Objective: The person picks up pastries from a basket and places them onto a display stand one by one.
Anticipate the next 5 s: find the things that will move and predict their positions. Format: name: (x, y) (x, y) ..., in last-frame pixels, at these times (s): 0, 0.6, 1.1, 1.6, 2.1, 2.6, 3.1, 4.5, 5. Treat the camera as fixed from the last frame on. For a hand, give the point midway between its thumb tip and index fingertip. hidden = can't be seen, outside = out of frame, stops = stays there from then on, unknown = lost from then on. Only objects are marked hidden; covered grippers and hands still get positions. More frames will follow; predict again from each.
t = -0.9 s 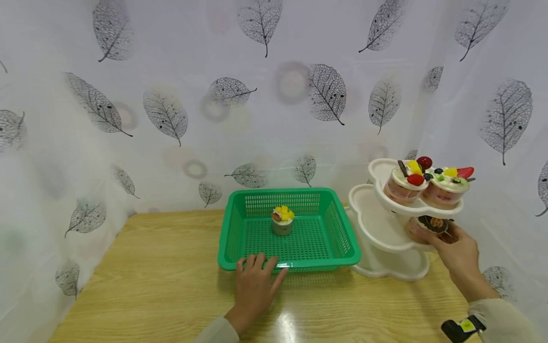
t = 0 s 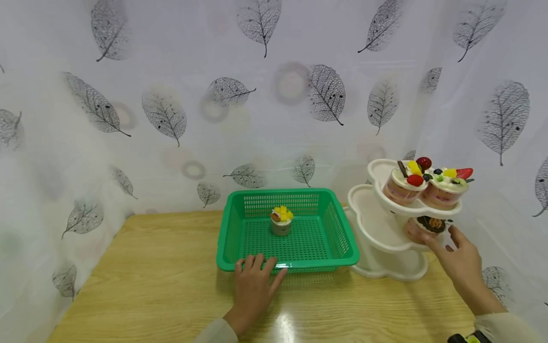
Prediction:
dessert cup with yellow mango topping: (281, 220) (281, 220) (281, 220) (281, 220) (281, 220) (281, 220) (282, 220) (277, 216) (280, 197)
right hand: (440, 229) (361, 236) (309, 204) (289, 194) (285, 198) (285, 210) (284, 215) (280, 214) (282, 197)

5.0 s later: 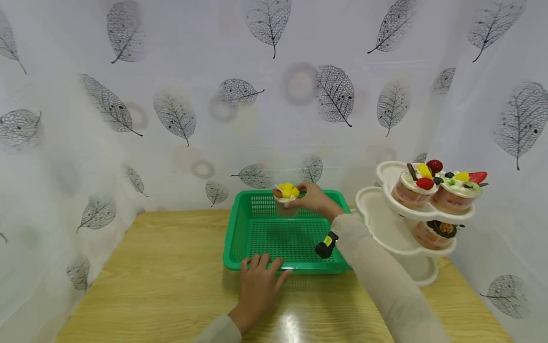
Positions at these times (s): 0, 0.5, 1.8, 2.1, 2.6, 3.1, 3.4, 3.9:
dessert cup with yellow mango topping: (287, 198) (302, 196) (372, 224) (383, 224) (397, 227) (399, 228) (400, 229) hidden
right hand: (288, 197) (306, 195) (379, 221) (390, 221) (404, 224) stops

